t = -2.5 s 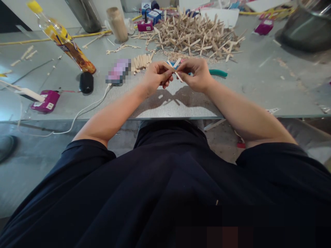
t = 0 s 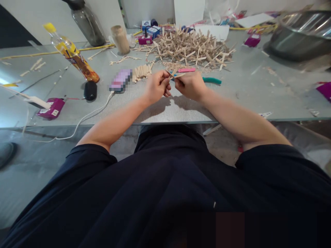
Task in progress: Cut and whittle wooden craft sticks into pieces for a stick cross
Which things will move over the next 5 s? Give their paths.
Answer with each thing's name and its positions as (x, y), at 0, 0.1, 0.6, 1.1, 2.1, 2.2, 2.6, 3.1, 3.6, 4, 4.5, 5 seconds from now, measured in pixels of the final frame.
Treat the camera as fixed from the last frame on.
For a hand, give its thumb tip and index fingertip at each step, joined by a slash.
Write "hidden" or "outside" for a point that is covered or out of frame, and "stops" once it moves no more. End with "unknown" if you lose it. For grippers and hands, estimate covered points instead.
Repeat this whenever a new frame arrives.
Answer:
wooden stick cross: (174, 78) (174, 77) (183, 66) (174, 88) stops
flat wooden craft stick: (168, 78) (169, 77) (168, 75) (159, 66) (163, 66) (164, 66) (165, 67) (168, 69) (169, 77) stops
blue utility knife: (172, 74) (172, 74) (172, 74) (172, 74) (177, 75) (178, 74) (189, 64) (184, 77) (183, 82) stops
left hand: (167, 79)/(169, 80) (168, 80)/(169, 80) (166, 77)/(166, 78) (159, 68)/(161, 74) (163, 73)/(161, 74) (164, 74)/(161, 74) (164, 73)/(162, 74) (167, 73)/(163, 79) (170, 76)/(164, 80) stops
right hand: (170, 80)/(177, 87) (170, 81)/(177, 87) (179, 67)/(184, 76) (174, 85)/(178, 87) (176, 78)/(178, 77) (177, 72)/(179, 75) (185, 62)/(180, 72) (171, 85)/(175, 81) (172, 85)/(177, 84) stops

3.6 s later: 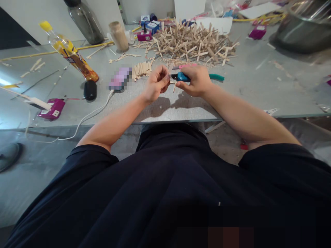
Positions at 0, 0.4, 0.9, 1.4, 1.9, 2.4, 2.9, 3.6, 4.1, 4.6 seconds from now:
flat wooden craft stick: (169, 74) (169, 74) (169, 73) (170, 73) (169, 73) (170, 74) (171, 79) (172, 78) (173, 79) (173, 77)
blue utility knife: (185, 77) (185, 77) (184, 77) (185, 76) (186, 77) (188, 83) (180, 87) (188, 86) (184, 89) (175, 88)
left hand: (170, 73)/(164, 77) (169, 72)/(162, 75) (170, 72)/(163, 76) (170, 72)/(163, 77) (171, 74)/(164, 79) (171, 79)/(163, 81) (175, 82)/(167, 85) stops
right hand: (173, 82)/(177, 82) (173, 84)/(177, 82) (172, 82)/(178, 80) (173, 82)/(178, 81) (172, 82)/(179, 83) (174, 88)/(187, 82) (176, 90)/(188, 83) stops

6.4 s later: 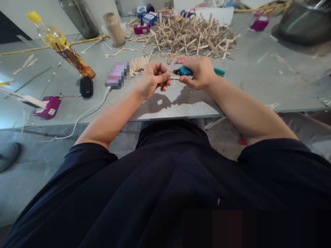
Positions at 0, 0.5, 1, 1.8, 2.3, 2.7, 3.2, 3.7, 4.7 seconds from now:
flat wooden craft stick: (170, 68) (163, 61) (163, 62) (169, 69) stops
blue utility knife: (186, 72) (184, 63) (185, 89) (188, 91) stops
left hand: (173, 73)/(165, 77) (164, 63)/(161, 68) (162, 65)/(167, 73) (167, 69)/(166, 80) (168, 73)/(166, 81) (168, 71)/(167, 80) (169, 73)/(168, 81) (168, 72)/(168, 81) (166, 71)/(169, 78)
right hand: (176, 80)/(187, 76) (175, 64)/(187, 73) (170, 71)/(174, 76) (166, 76)/(172, 79) (165, 75)/(172, 81) (166, 76)/(171, 80) (168, 77)/(173, 84) (170, 79)/(172, 83) (169, 78)/(175, 83)

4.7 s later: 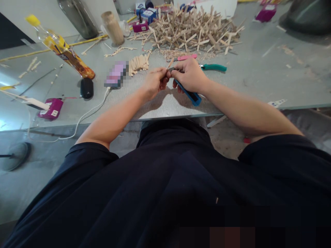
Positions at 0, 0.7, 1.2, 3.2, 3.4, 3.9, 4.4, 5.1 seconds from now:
wooden stick cross: (172, 77) (172, 77) (172, 77) (175, 60) (173, 60) (173, 61) (172, 63) (168, 71)
flat wooden craft stick: (169, 68) (169, 66) (165, 62) hidden (165, 62) (166, 64) (167, 67) (166, 69)
blue utility knife: (188, 92) (190, 87) (204, 79) (201, 92) stops
left hand: (165, 70)/(168, 76) (166, 69)/(168, 75) (161, 64)/(165, 73) unknown
right hand: (167, 76)/(174, 81) (168, 77)/(173, 80) (185, 64)/(192, 67) (170, 67)/(180, 68) (169, 64)/(179, 68) (169, 67)/(180, 68) (169, 69)/(177, 70) (164, 75)/(173, 75)

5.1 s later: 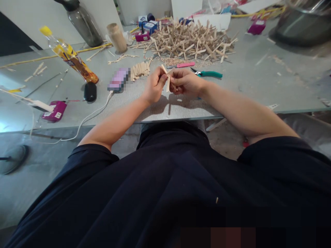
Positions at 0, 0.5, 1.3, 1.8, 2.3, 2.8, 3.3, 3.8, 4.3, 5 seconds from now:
left hand: (168, 73)/(164, 81) (168, 76)/(164, 82) (169, 69)/(165, 79) (172, 71)/(165, 84) (170, 78)/(166, 86) (170, 77)/(170, 82) (170, 77)/(167, 79) (170, 79)/(167, 81) (170, 81)/(167, 82) (168, 77)/(166, 80)
right hand: (164, 81)/(172, 80) (163, 82)/(174, 80) (164, 79)/(173, 73) (164, 77)/(174, 77) (165, 81)/(173, 81) (166, 77)/(173, 79) (166, 78)/(174, 76) (165, 79)/(174, 77) (165, 74)/(172, 74) (167, 75)/(173, 74)

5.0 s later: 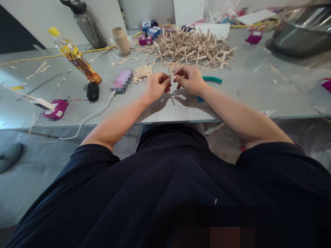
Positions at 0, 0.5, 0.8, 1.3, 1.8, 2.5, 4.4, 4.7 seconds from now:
wooden stick cross: (172, 76) (173, 72) (174, 74) (174, 74) (184, 77) (182, 80) hidden hidden
flat wooden craft stick: (168, 76) (166, 77) (165, 79) (166, 79) (160, 76) (159, 77) hidden hidden
left hand: (170, 80)/(168, 82) (167, 79)/(168, 77) (170, 81)/(169, 80) (168, 81)/(168, 79) (167, 77)/(166, 73) (163, 81)/(166, 75) (151, 69)/(143, 72) unknown
right hand: (170, 78)/(175, 77) (169, 78)/(178, 79) (168, 79)/(175, 80) (168, 78)/(175, 80) (184, 76)/(185, 79) (182, 82)/(179, 82) (185, 88)/(189, 79) (187, 89)/(189, 81)

